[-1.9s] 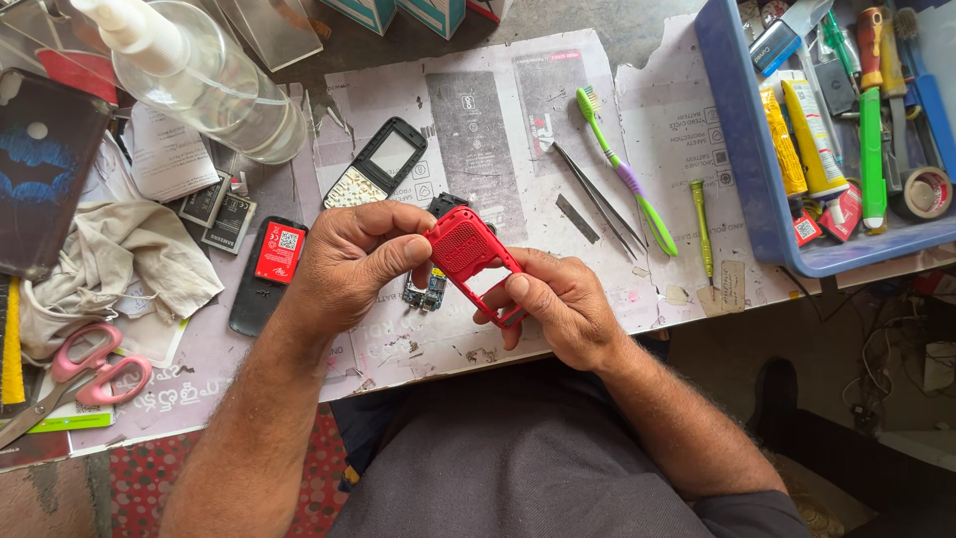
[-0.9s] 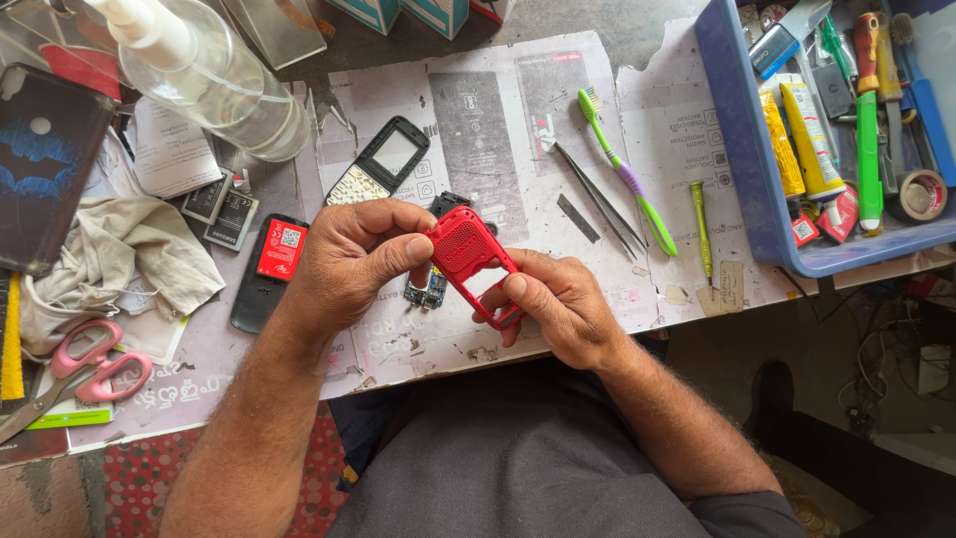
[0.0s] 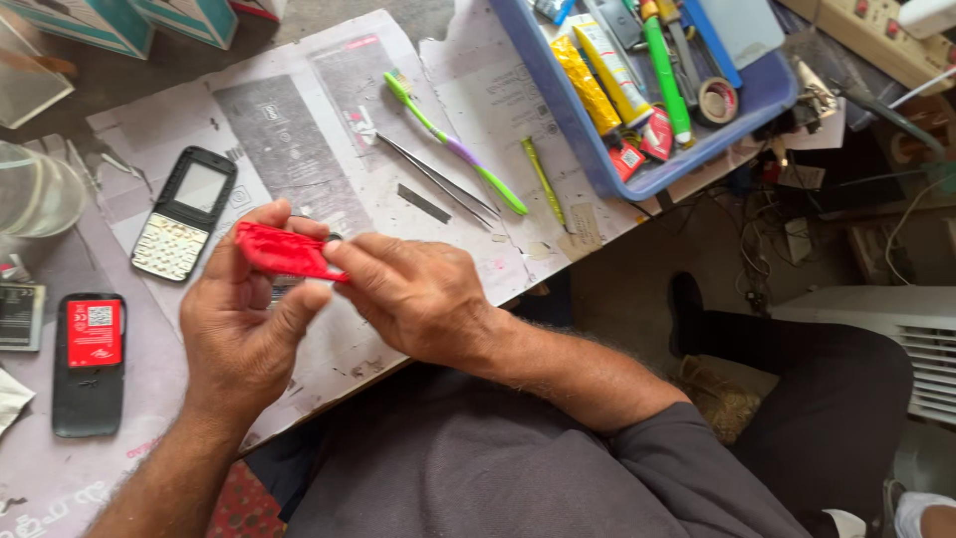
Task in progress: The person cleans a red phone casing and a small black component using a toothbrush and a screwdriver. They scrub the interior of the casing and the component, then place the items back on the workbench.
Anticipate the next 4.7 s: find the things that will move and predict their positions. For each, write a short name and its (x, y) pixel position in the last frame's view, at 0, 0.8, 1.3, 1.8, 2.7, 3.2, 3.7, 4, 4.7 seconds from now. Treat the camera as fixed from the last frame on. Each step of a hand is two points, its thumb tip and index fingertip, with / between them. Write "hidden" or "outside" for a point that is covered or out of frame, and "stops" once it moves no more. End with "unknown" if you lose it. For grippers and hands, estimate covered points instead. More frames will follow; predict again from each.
red phone casing: (291, 254) (292, 286) (320, 287) (302, 287) (268, 284) (279, 282) (284, 287) (292, 288) (261, 290)
small yellow-green screwdriver: (545, 182) (545, 182) (472, 260) (371, 284) (308, 271) (311, 273) (321, 276) (350, 272) (338, 249)
small black component: hidden (245, 274) (273, 278) (249, 256) (242, 231) (255, 233) (258, 237) (275, 246) (232, 240)
left hand: (324, 291)/(286, 207) (276, 321)/(283, 221) (299, 328)/(308, 228) (251, 295)/(296, 220) (175, 216)/(298, 206) (194, 223)/(294, 210) (201, 223)/(301, 211) (221, 222)/(316, 213) (173, 227)/(294, 209)
right hand: (339, 287)/(337, 244) (549, 201)/(547, 146) (468, 275)/(465, 249) (359, 297)/(362, 267) (284, 281)/(291, 253) (295, 280)/(293, 254) (299, 281)/(309, 261) (318, 268)/(335, 257) (332, 230)/(319, 234)

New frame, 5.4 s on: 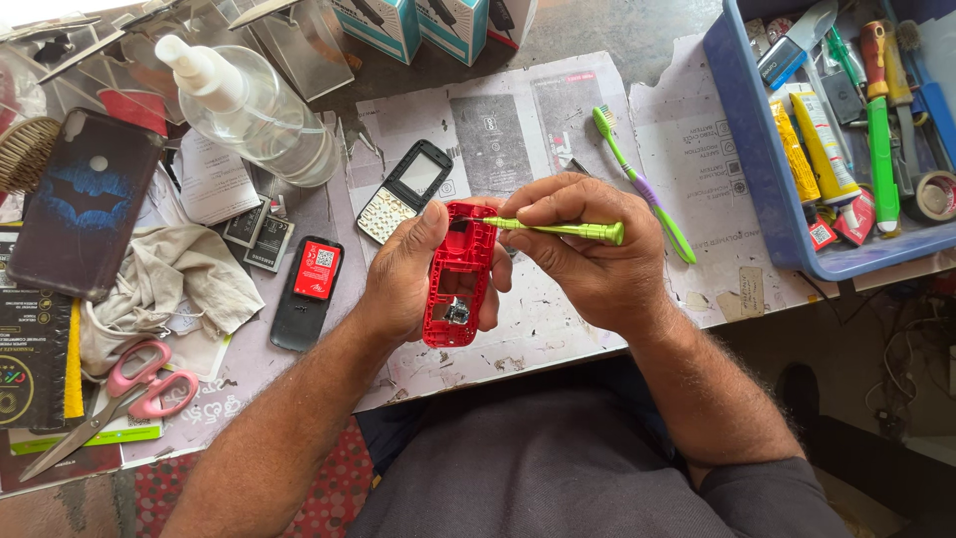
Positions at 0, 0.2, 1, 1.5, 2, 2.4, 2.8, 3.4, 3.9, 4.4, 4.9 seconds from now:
red phone casing: (460, 275) (455, 276) (454, 282) (453, 280) (461, 282) (461, 283) (463, 284) (440, 265) (445, 268) (483, 236) (478, 225)
small yellow-green screwdriver: (547, 227) (538, 240) (532, 287) (606, 259) (499, 265) (485, 269) (486, 278) (581, 233) outside (691, 17) (684, 69)
small black component: (457, 224) (454, 227) (455, 243) (454, 233) hidden hidden hidden (514, 220) hidden hidden hidden
left hand: (425, 201)/(504, 214) (426, 202)/(509, 219) (426, 203)/(511, 232) (425, 208)/(506, 219) (440, 217)/(506, 224) (447, 222)/(508, 230) (450, 220)/(507, 247) (398, 189)/(487, 206) (439, 226)/(494, 212) (520, 257)/(461, 164) (502, 255)/(486, 169)
right hand: (512, 240)/(522, 220) (510, 251)/(523, 234) (503, 282)/(517, 270) (579, 246)/(573, 240) (469, 249)/(476, 228) (474, 259)/(476, 234) (474, 260)/(476, 234) (522, 228)/(534, 229) outside (653, 34)/(674, 36) (672, 84)/(681, 88)

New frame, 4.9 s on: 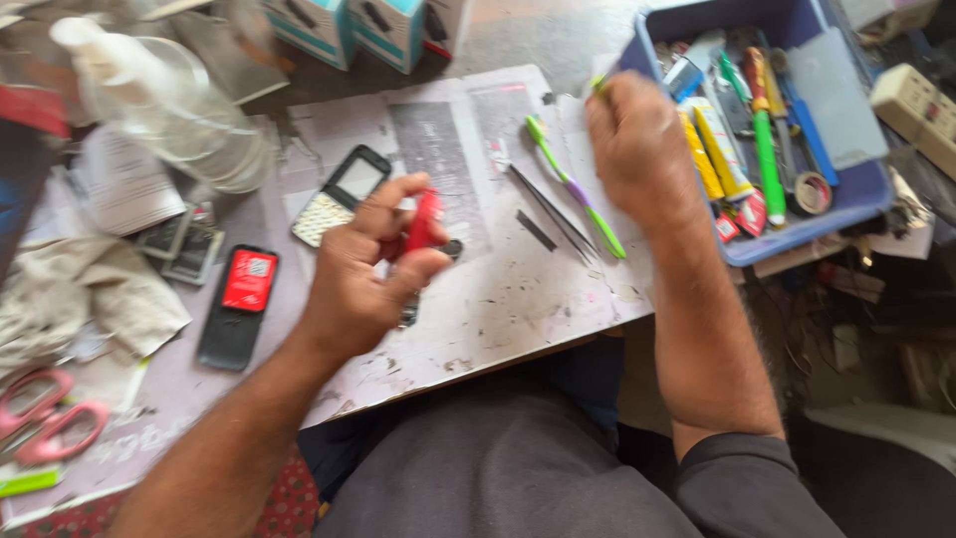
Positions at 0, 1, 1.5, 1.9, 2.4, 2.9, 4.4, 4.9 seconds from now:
red phone casing: (421, 232) (402, 271) (407, 273) (403, 283) (413, 299) (409, 293) (397, 279) (401, 281)
small yellow-green screwdriver: (600, 85) (632, 195) stops
green and purple toothbrush: (574, 188) (532, 228) (474, 268) (514, 248) (522, 224) (508, 234) (525, 235) (547, 208)
left hand: (446, 259)/(426, 177) (371, 204)/(443, 205) (378, 206)/(442, 204) (384, 216)/(454, 218) (411, 228)/(465, 250) (401, 224)/(459, 233) (371, 210)/(435, 208) (380, 216)/(435, 212)
right hand: (591, 99)/(600, 102) (538, 245)/(525, 212) (492, 286)/(463, 247) (517, 263)/(499, 233) (524, 229)/(517, 224) (507, 242)/(494, 226) (529, 260)/(516, 236) (535, 217)/(518, 210)

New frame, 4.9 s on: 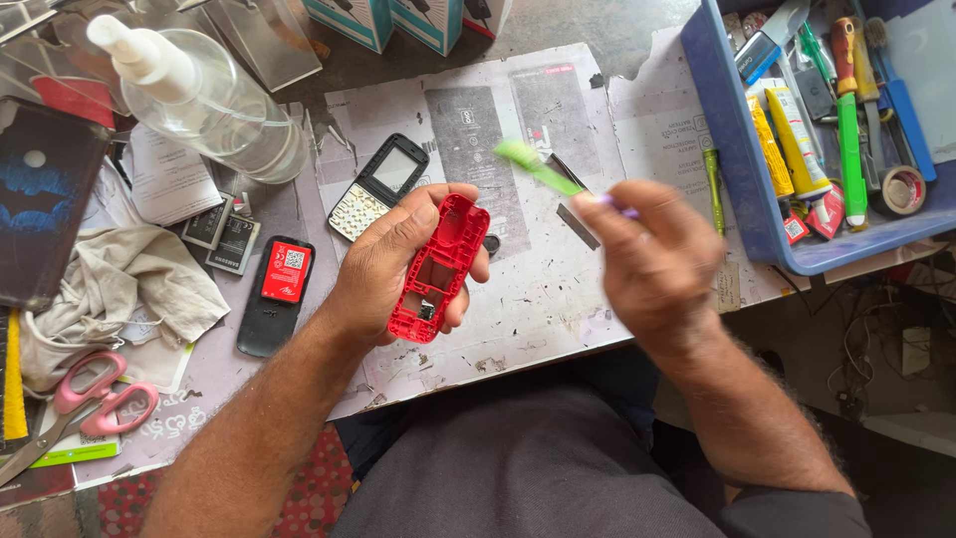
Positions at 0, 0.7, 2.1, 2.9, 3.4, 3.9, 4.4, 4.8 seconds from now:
red phone casing: (438, 269) (434, 265) (415, 265) (432, 223) (430, 222) (439, 224) stops
green and purple toothbrush: (597, 199) (567, 205) (513, 169) (569, 133) (548, 135) (521, 144) (526, 152) (505, 175)
left hand: (418, 202)/(474, 197) (411, 197)/(469, 212) (407, 192)/(461, 199) (456, 232)/(380, 136) (453, 226)/(377, 132) (455, 228)/(391, 144) (464, 233)/(376, 139) (463, 236)/(370, 135)
right hand: (582, 207)/(564, 199) (566, 223)/(541, 221) (512, 167)/(505, 177) (569, 142)/(567, 131) (546, 145)/(543, 146) (535, 159)/(518, 150) (523, 156)/(504, 163) (527, 155)/(507, 166)

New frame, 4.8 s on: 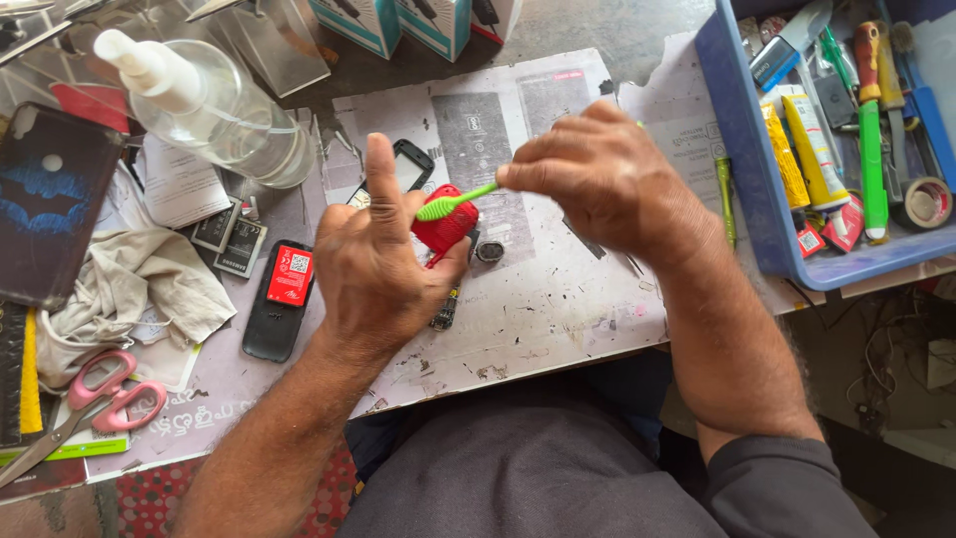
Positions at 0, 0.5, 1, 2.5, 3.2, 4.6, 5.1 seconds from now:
red phone casing: (442, 229) (430, 222) (443, 223) (436, 269) (409, 246) (419, 246) (402, 244)
green and purple toothbrush: (511, 181) (527, 192) (535, 179) (611, 78) (495, 183) (527, 184) (515, 177)
left hand: (469, 242)/(373, 142) (464, 236)/(362, 137) (471, 246)/(406, 145) (436, 236)/(454, 173) (403, 258)/(448, 169) (401, 193)/(469, 199) (390, 177)/(424, 191)
right hand: (534, 161)/(513, 172) (538, 168)/(528, 180) (555, 157)/(551, 171) (613, 102)/(612, 80) (495, 195)/(487, 188) (524, 187)/(522, 182) (514, 190)/(512, 180)

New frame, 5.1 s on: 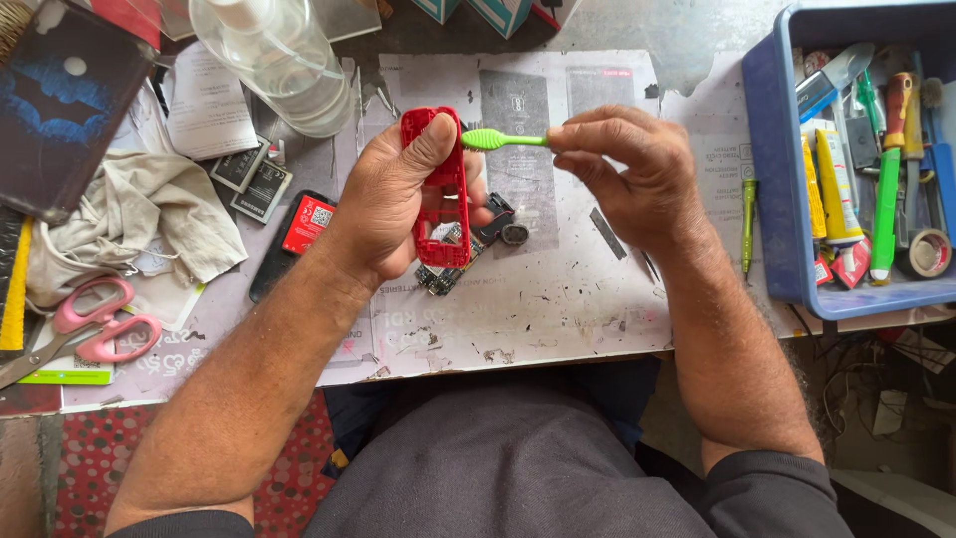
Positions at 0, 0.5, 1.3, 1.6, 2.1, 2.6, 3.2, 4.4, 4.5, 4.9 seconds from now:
red phone casing: (438, 188) (456, 200) (464, 228) (464, 225) (461, 205) (475, 214) (457, 199) (463, 203) (469, 205) (457, 203)
green and purple toothbrush: (559, 142) (591, 133) (566, 169) (579, 154) (553, 149) (583, 173) (564, 150) (567, 151) (553, 169) (563, 136)
left hand: (442, 113)/(466, 140) (435, 114)/(513, 150) (465, 136)/(520, 203) (460, 134)/(520, 194) (428, 112)/(505, 162) (443, 130)/(520, 171) (427, 117)/(503, 153) (429, 118)/(515, 165) (436, 117)/(518, 166) (397, 108)/(510, 153)
right hand: (554, 156)/(556, 143) (578, 146)/(584, 137) (571, 157)/(565, 159) (570, 159)/(572, 160) (554, 158)/(554, 140) (578, 174)/(573, 165) (553, 156)/(551, 156) (557, 162)/(560, 151) (553, 161)/(555, 150) (552, 156)/(552, 144)

